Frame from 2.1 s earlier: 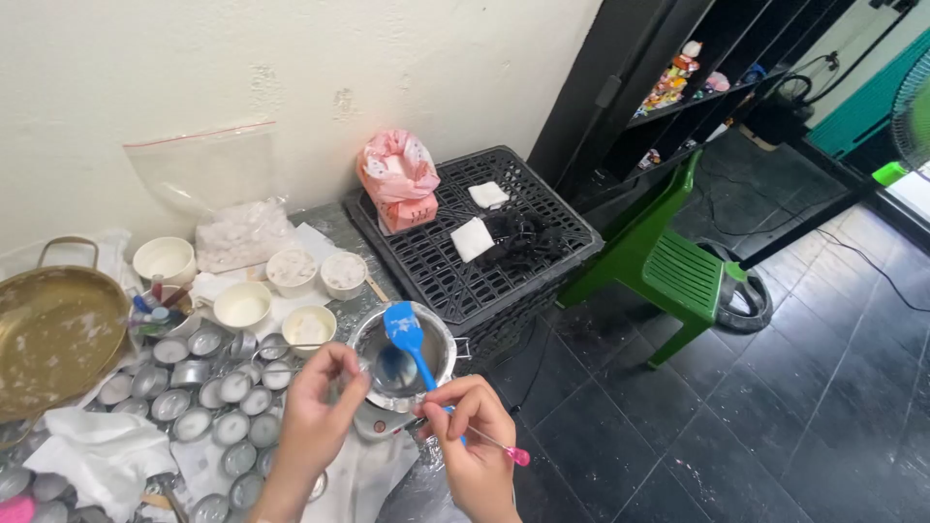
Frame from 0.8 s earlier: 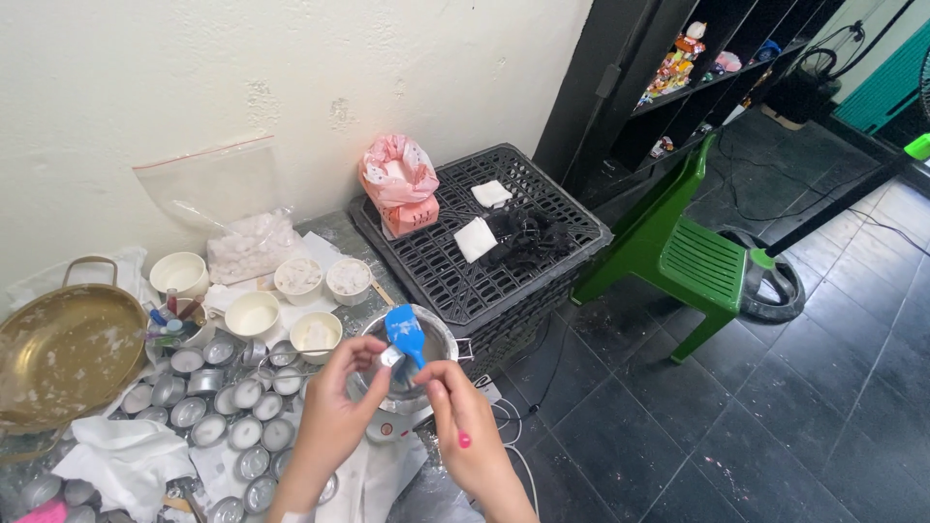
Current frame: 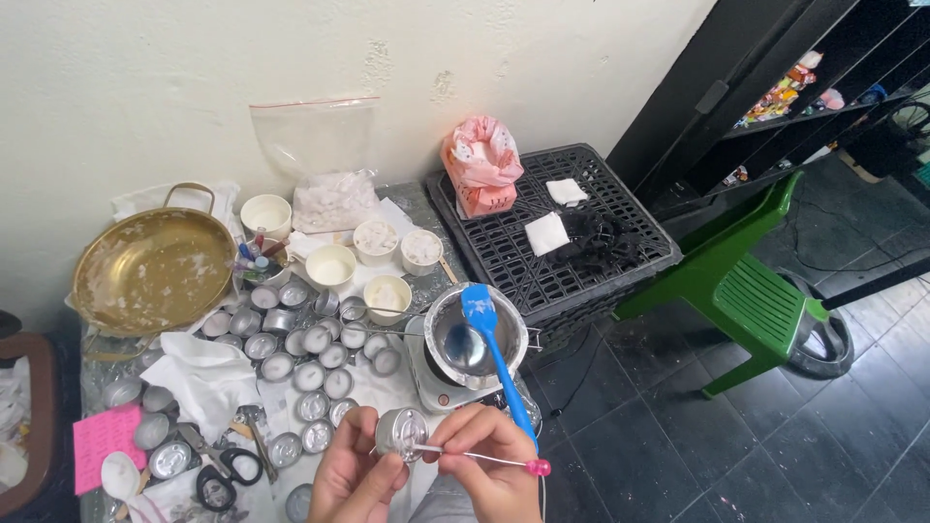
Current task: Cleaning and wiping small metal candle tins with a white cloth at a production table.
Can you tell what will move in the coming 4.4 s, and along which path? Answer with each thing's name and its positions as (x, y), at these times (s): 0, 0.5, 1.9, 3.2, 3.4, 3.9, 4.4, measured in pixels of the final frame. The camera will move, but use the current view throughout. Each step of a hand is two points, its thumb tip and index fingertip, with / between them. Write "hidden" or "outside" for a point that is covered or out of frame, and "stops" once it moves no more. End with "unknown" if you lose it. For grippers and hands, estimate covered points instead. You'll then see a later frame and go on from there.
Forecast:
thin metal tool with pink end: (482, 458) (462, 494) (446, 461) (472, 485) (499, 500) (445, 424) (438, 423)
small metal candle tin: (401, 433) (405, 448) (415, 436) (379, 450) (386, 444) (372, 450) (374, 457)
left hand: (397, 462)/(377, 423) (386, 455)/(378, 424) (404, 457)/(385, 424) (361, 472)/(349, 439) (364, 470)/(357, 432) (351, 445)/(348, 431) (361, 454)/(358, 442)
right hand: (441, 457)/(458, 450) (418, 474)/(446, 476) (437, 452)/(464, 469) (389, 471)/(406, 441) (401, 464)/(413, 432) (392, 453)/(401, 449) (384, 453)/(378, 433)

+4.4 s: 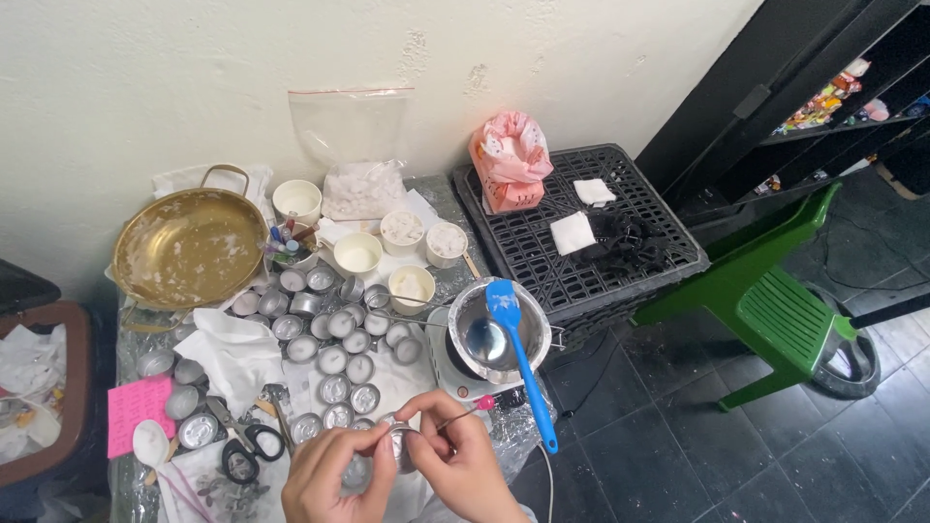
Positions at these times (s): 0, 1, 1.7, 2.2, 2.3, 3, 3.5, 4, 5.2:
thin metal tool with pink end: (461, 415) (423, 462) (459, 432) (439, 433) (439, 432) (488, 475) (500, 497) (508, 484) (543, 408)
small metal candle tin: (400, 445) (367, 512) (353, 472) stops
small metal candle tin: hidden (364, 398) (364, 398) (361, 401) (361, 401) (421, 419) (443, 405) (451, 403) (423, 398)
left hand: (385, 440)/(383, 428) (365, 503)/(368, 489) (366, 422)/(365, 398) (364, 421)/(358, 410) (359, 419)/(356, 409) (412, 445)/(407, 433) (446, 430)/(442, 415) (453, 429)/(448, 412) (419, 414)/(417, 411)
right hand: (407, 441)/(401, 421) (391, 497)/(400, 474) (445, 465)/(446, 458) (423, 454)/(410, 455) (423, 452)/(407, 454) (438, 449)/(462, 461) (458, 440)/(479, 468) (465, 437)/(491, 467) (515, 363)/(521, 377)

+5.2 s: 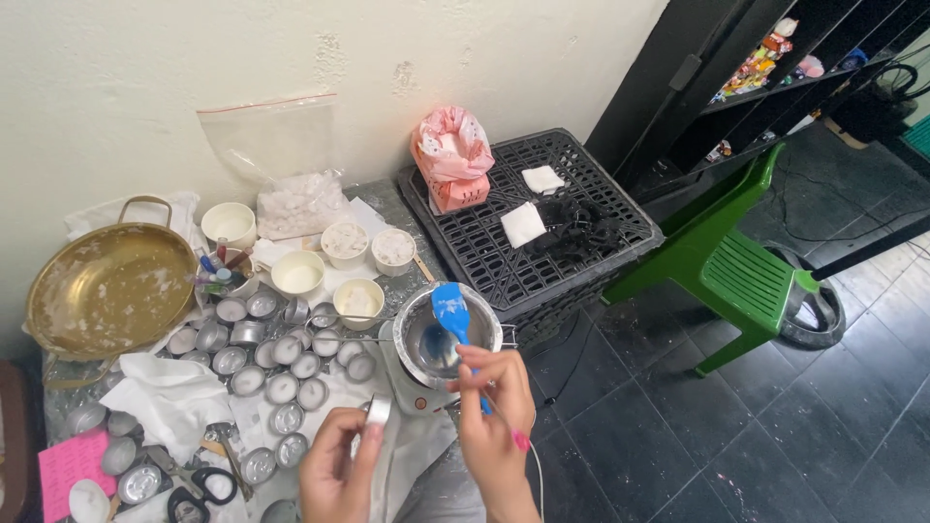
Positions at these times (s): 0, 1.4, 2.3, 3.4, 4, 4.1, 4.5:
thin metal tool with pink end: (494, 408) (441, 416) (443, 442) (457, 420) (453, 433) (449, 434) (367, 514)
small metal candle tin: (378, 413) (337, 428) stops
left hand: (376, 430)/(374, 427) (344, 467)/(337, 446) (409, 428)/(412, 420) (449, 368)/(454, 366) (437, 352)/(444, 347) (389, 373)/(395, 356) (267, 497)/(253, 475)
right hand: (463, 366)/(468, 380) (407, 435)/(413, 429) (449, 450)/(460, 448) (461, 434)/(470, 440) (457, 454)/(465, 453) (449, 463)/(452, 453) (390, 512)/(391, 501)

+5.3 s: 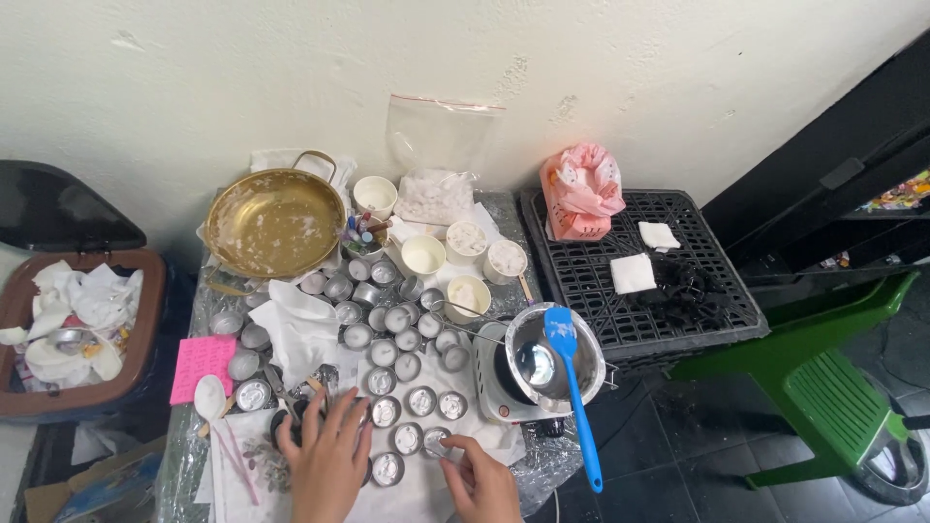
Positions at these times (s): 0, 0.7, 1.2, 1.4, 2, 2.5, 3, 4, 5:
thin metal tool with pink end: hidden hidden (370, 380) (368, 384) (361, 401) stops
white wiping cloth: (298, 328) (298, 328) (295, 315) (231, 374) (432, 461) (461, 466) (462, 443) (454, 453) (456, 495)
small metal candle tin: hidden hidden hidden hidden hidden (338, 400) (428, 435) (415, 457) (421, 507)
left hand: (365, 427)/(359, 405) (377, 405)/(376, 384) (285, 359)/(274, 348) (243, 408)/(213, 405) (326, 379)/(321, 359) (324, 419)/(344, 394) (418, 460)/(420, 449) (423, 479)/(403, 437) (427, 515)/(417, 486)
right hand: (445, 466)/(447, 439) (447, 454)/(451, 440) (386, 397)/(391, 391) (354, 405)/(358, 387) (445, 472)/(443, 444) (465, 473)/(474, 443) (453, 467)/(464, 428) (456, 471)/(463, 434) (445, 521)/(445, 480)

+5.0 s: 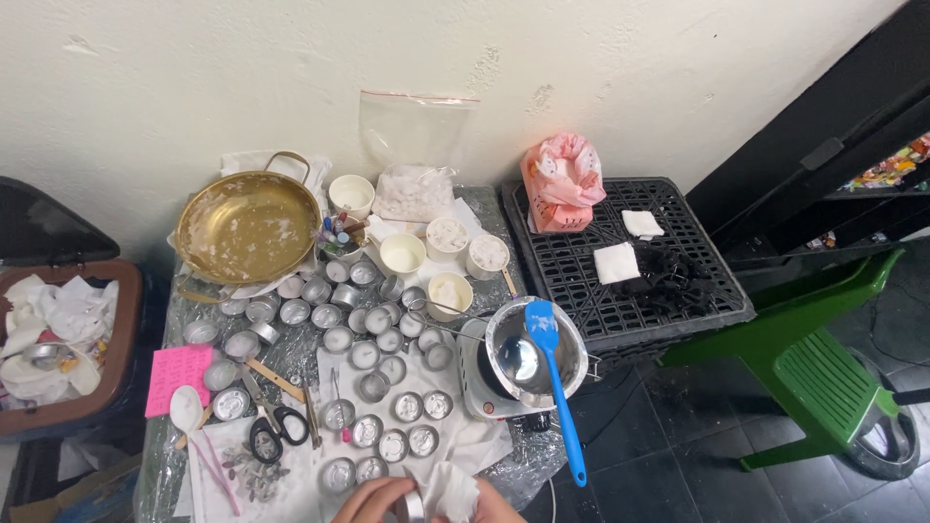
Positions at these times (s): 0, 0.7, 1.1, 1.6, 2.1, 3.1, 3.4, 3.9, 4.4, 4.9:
white wiping cloth: (448, 493) (457, 468) (467, 468) (458, 462) (426, 461) (453, 445) (449, 463) (449, 459) (442, 503) (454, 466)
small metal candle tin: (411, 507) (395, 452) (393, 413) stops
small metal candle tin: (241, 346) (241, 346) (241, 346) (292, 389) (344, 434) (420, 460) (418, 461) (421, 463) (420, 475) (416, 470)
small metal candle tin: (264, 333) (264, 333) (264, 333) (280, 346) (263, 364) stops
left hand: (418, 514)/(408, 485) (405, 472)/(387, 437) (314, 404)/(291, 375) (268, 350)/(269, 335) (351, 437)/(356, 426) (380, 466)/(385, 438) (393, 469)/(399, 442) (402, 477)/(402, 444) (418, 505)/(405, 446) (411, 497)/(399, 457)
right hand: (437, 519)/(436, 478) (459, 469)/(454, 449) (470, 462)/(467, 441) (460, 468)/(460, 441) (434, 460)/(462, 405) (432, 463)/(440, 446) (426, 467)/(431, 442) (417, 473)/(429, 447) (440, 492)/(430, 460) (430, 470)/(434, 452)

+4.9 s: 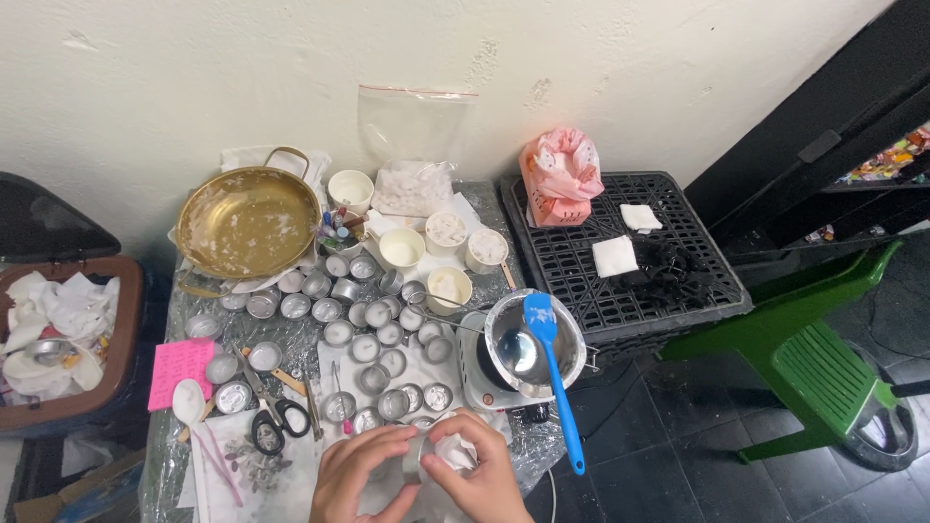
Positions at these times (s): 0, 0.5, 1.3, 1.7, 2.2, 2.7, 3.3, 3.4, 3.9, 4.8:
white wiping cloth: (455, 455) (444, 463) (458, 466) (464, 461) (447, 468) (430, 480) (465, 463) (458, 460) stops
small metal candle tin: (417, 459) (421, 461) (423, 445) (422, 450) (386, 450) (377, 458) (341, 399) (354, 391) (362, 393) (362, 393)
left hand: (412, 486)/(400, 446) (413, 488)/(405, 448) (429, 468)/(411, 424) (428, 469)/(415, 430) (392, 470)/(388, 427) (383, 471)/(357, 434) (358, 410)/(332, 367) (369, 408)/(352, 362) (362, 511)/(360, 484) (305, 446)/(298, 433)
right hand: (431, 459)/(435, 442) (432, 459)/(432, 436) (459, 439)/(450, 428) (446, 454)/(449, 443) (458, 446)/(458, 428) (454, 469)/(446, 457) (484, 446)/(479, 424) (476, 445)/(471, 422) (470, 445)/(463, 424) (469, 457)/(455, 430)

